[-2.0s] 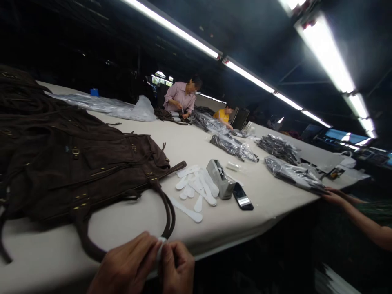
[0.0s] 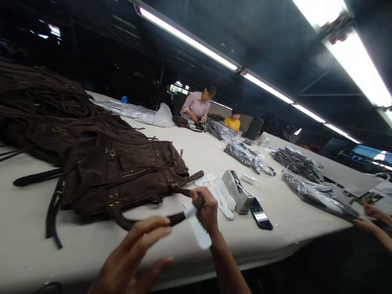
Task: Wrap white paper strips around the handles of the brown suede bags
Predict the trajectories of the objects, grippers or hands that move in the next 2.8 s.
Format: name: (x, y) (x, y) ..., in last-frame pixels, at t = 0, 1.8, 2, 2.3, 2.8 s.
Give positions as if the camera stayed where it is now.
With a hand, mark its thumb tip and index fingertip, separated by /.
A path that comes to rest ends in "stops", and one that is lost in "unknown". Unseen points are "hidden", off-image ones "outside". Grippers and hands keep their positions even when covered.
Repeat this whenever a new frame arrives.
brown suede bag: (122, 176) (164, 152) (167, 151) (168, 153) (174, 149)
white paper strip: (195, 220) (155, 166) (148, 162) (152, 157) (155, 143)
right hand: (192, 191)/(190, 196) (155, 173)/(156, 155) (147, 172)/(152, 153) (152, 165)/(157, 158) (155, 152)/(152, 143)

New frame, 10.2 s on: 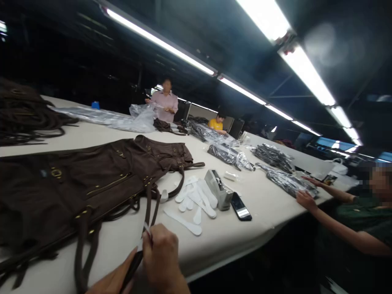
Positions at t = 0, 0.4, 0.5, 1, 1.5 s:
brown suede bag: (80, 188) (90, 189) (91, 189) (91, 190) (78, 188)
white paper strip: (145, 235) (165, 254) (169, 245) (161, 241) (156, 223)
right hand: (149, 239)/(143, 240) (153, 239)/(158, 226) (158, 235)/(161, 224) (164, 231)/(163, 231) (165, 224)/(166, 223)

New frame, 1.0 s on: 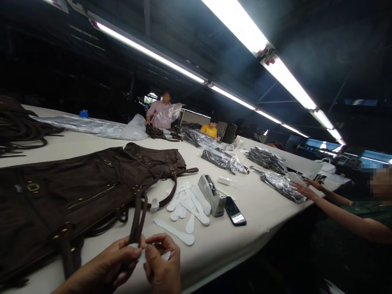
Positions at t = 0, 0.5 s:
brown suede bag: (67, 204) (53, 203)
white paper strip: (147, 255) (142, 235)
left hand: (142, 247)/(140, 247) (147, 237)/(145, 237)
right hand: (150, 244)/(149, 244) (151, 235)/(154, 235)

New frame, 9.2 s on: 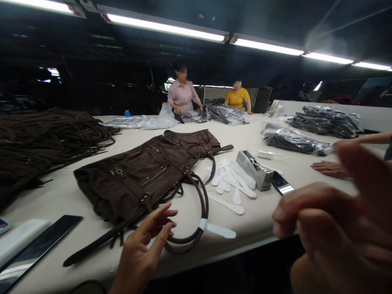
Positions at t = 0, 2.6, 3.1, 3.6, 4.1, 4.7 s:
brown suede bag: (138, 178) (105, 186) (128, 163) (189, 134) (190, 136) hidden
white paper strip: (213, 229) (189, 242) (206, 207) (207, 181) (214, 183) hidden
right hand: (285, 207)/(306, 163) (163, 156)/(164, 158) (156, 128)/(166, 137) (219, 139)/(224, 138) (213, 157)/(218, 156) unknown

